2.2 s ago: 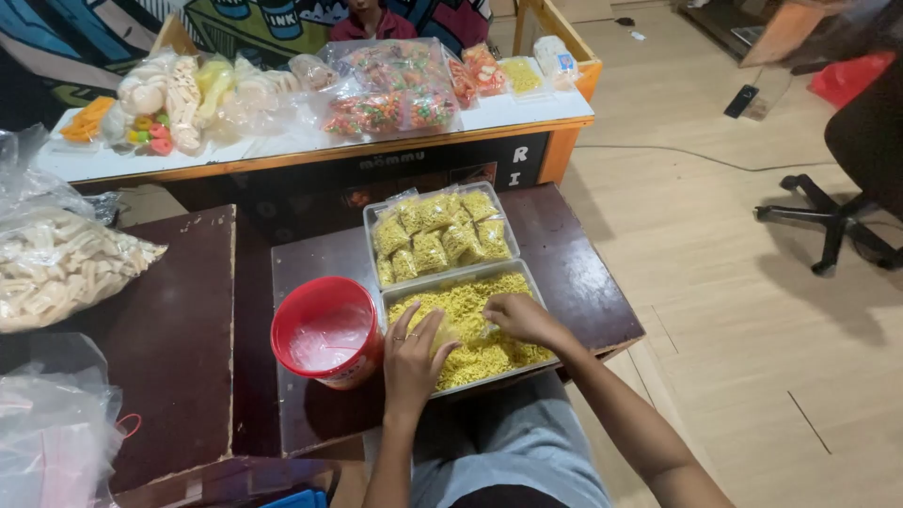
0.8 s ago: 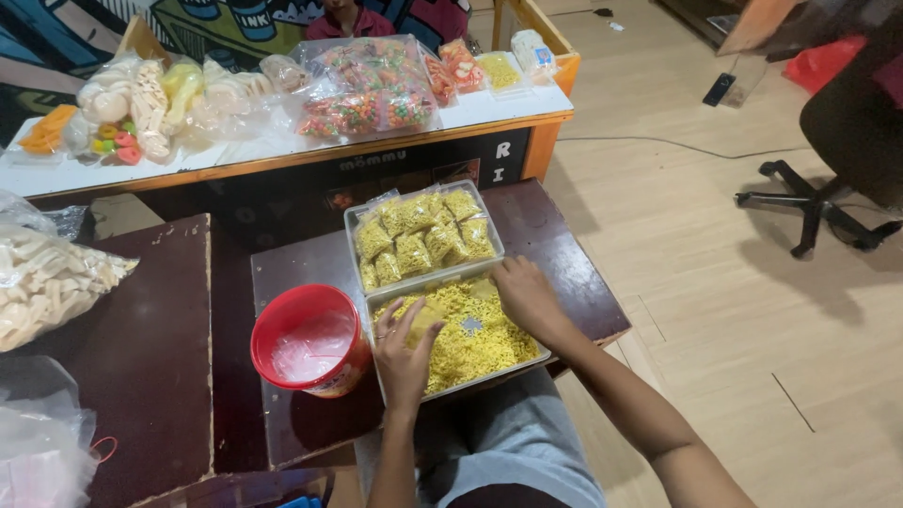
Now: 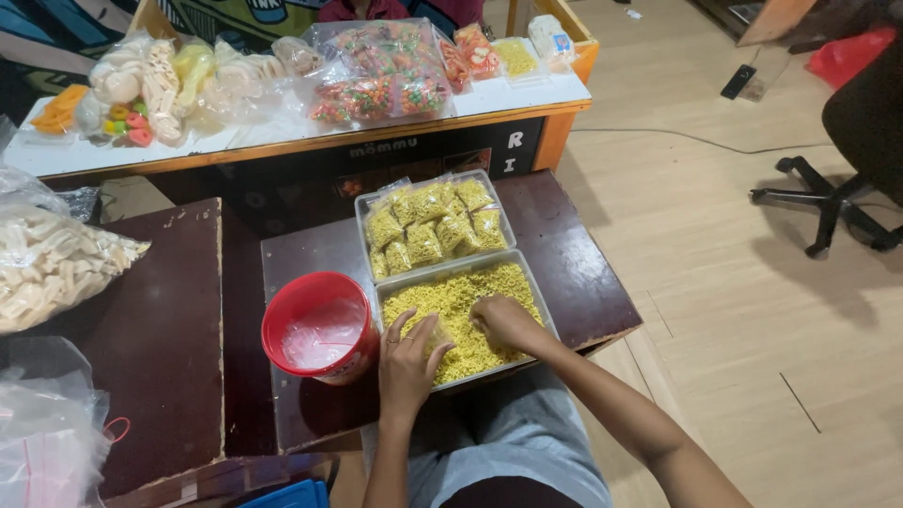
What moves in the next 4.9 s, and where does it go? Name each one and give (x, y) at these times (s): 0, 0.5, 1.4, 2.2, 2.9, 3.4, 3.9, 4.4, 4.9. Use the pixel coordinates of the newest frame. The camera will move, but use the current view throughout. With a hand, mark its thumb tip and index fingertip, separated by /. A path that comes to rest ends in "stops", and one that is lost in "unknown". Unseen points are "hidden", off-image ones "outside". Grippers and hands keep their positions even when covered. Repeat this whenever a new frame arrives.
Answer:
small clear plastic bag of yellow snacks: (435, 337) (448, 341) (477, 322) (440, 341) (439, 342) (442, 342) (473, 329) (484, 325) (445, 325)
left hand: (452, 347)/(435, 314) (467, 352)/(448, 318) (492, 331)/(477, 307) (460, 348)/(441, 320) (460, 349)/(439, 321) (464, 355)/(435, 316) (486, 347)/(467, 310) (497, 338)/(475, 308) (457, 333)/(434, 301)
right hand: (491, 321)/(484, 333) (488, 314)/(487, 324) (503, 301)/(496, 303) (514, 301)/(492, 294) (484, 324)/(479, 331) (499, 314)/(502, 331) (494, 307)/(496, 315) (502, 307)/(500, 306) (505, 291)/(499, 286)

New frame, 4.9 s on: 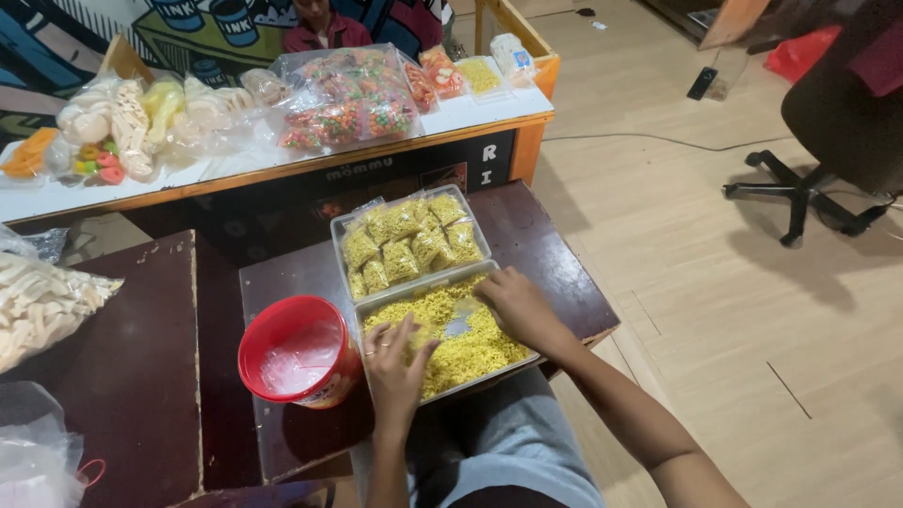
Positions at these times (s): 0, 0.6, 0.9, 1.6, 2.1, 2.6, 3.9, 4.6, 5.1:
small clear plastic bag of yellow snacks: (422, 339) (414, 351) (412, 352) (415, 352) (417, 343) (430, 324) (405, 327) (417, 329) (431, 319)
left hand: (435, 346)/(411, 316) (432, 360)/(406, 329) (432, 360)/(407, 330) (432, 361)/(409, 331) (432, 357)/(406, 324) (448, 330)/(425, 305) (425, 336)/(401, 305) (431, 342)/(410, 314) (445, 331)/(424, 308)
right hand: (480, 301)/(473, 296) (457, 335)/(452, 340) (453, 335)/(450, 343) (451, 334)/(457, 347) (452, 326)/(448, 335) (467, 297)/(457, 297) (457, 321)/(457, 319) (450, 320)/(448, 320) (459, 303)/(456, 301)

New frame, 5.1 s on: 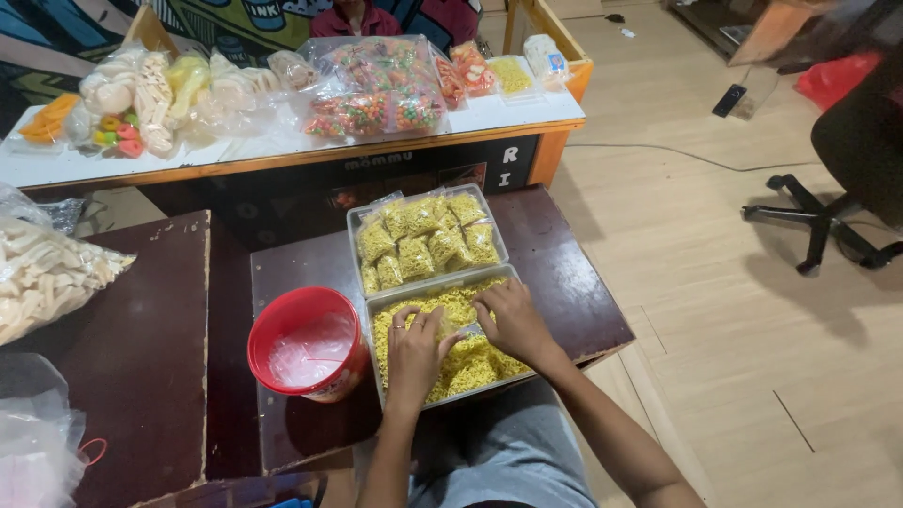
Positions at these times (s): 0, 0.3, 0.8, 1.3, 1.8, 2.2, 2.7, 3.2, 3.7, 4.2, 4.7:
small clear plastic bag of yellow snacks: (447, 322) (458, 317) (423, 322) (432, 330) (433, 331) (436, 332) (454, 326) (464, 318) (421, 331) (425, 339) (444, 333)
left hand: (460, 336)/(440, 309) (472, 330)/(452, 305) (441, 328)/(416, 297) (452, 346)/(428, 313) (449, 345)/(427, 314) (449, 345)/(426, 314) (469, 343)/(450, 309) (479, 333)/(454, 300) (435, 342)/(414, 306) (444, 349)/(420, 315) (462, 346)/(439, 313)
right hand: (477, 307)/(474, 305) (480, 298)/(478, 295) (492, 299)/(491, 294) (486, 312)/(483, 305) (465, 344)/(465, 342) (476, 327)/(473, 331) (483, 304)/(483, 304) (482, 297)/(473, 297) (506, 329)/(488, 320) (457, 340)/(459, 343) (482, 305)/(477, 304)

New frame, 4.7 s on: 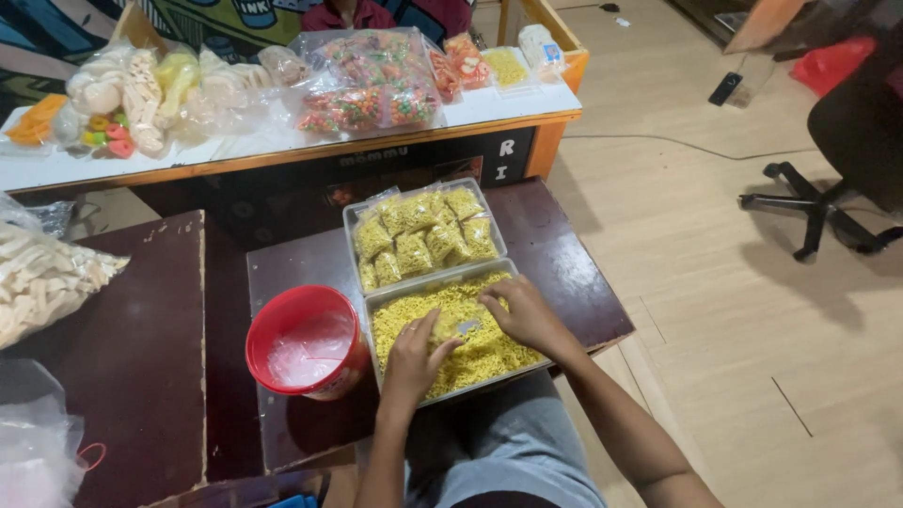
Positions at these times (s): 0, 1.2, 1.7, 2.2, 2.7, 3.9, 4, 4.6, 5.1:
left hand: (461, 342)/(438, 309) (468, 333)/(446, 300) (459, 327)/(434, 296) (461, 330)/(437, 297) (451, 323)/(417, 292) (458, 332)/(445, 311) (456, 332)/(445, 306) (460, 331)/(456, 310) (457, 331)/(451, 313)
right hand: (480, 299)/(476, 299) (470, 301)/(462, 301) (489, 286)/(480, 283) (467, 311)/(456, 311) (449, 341)/(437, 315) (456, 316)/(452, 306) (452, 320)/(452, 311) (470, 319)/(451, 314) (468, 309)/(457, 312)

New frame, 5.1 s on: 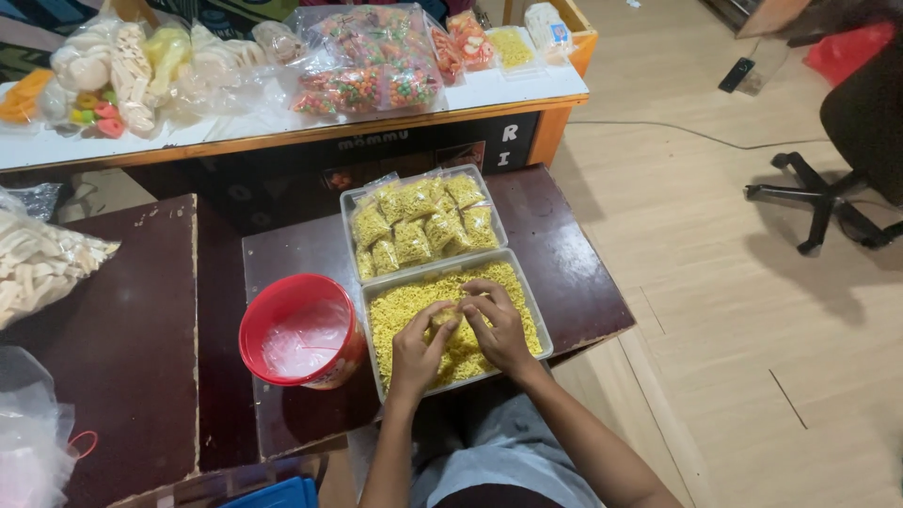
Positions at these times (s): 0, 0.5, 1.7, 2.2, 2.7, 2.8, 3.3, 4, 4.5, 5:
left hand: (455, 324)/(450, 306) (457, 335)/(451, 316) (446, 328)/(442, 312) (443, 326)/(437, 310) (450, 333)/(442, 316) stops
right hand: (467, 303)/(456, 305) (452, 310)/(453, 321) (452, 316)/(451, 305) (452, 318)/(450, 309) (458, 318)/(449, 318) (454, 321)/(450, 325) (456, 321)/(453, 318) (453, 323)/(450, 318) (450, 321)/(448, 310) (453, 318)/(453, 319)

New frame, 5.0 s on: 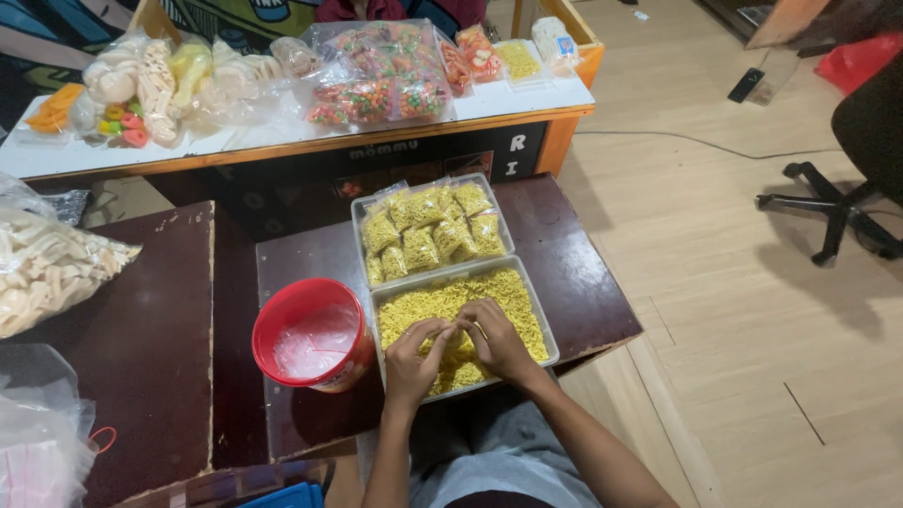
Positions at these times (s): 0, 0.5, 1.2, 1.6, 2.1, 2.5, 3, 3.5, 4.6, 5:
small clear plastic bag of yellow snacks: (453, 334) (449, 339) (451, 339) (454, 334) (452, 338) (449, 335) (450, 336) (449, 336) (469, 215) (465, 211)
left hand: (449, 330)/(450, 325) (444, 331)/(447, 328) (444, 332)/(443, 331) (450, 333)/(451, 327) (444, 332)/(445, 329) (440, 326)/(439, 326) (438, 325)/(437, 324) (440, 327)/(436, 329) (434, 329)/(425, 330) (419, 346)/(406, 336)
right hand: (459, 322)/(460, 323) (456, 327)/(457, 327) (455, 326)/(456, 321) (459, 323)/(460, 324) (456, 326)/(458, 324) (458, 324)/(463, 322) (462, 319)/(465, 321) (460, 323)/(465, 324) (459, 222)/(485, 206) (462, 211)/(477, 201)

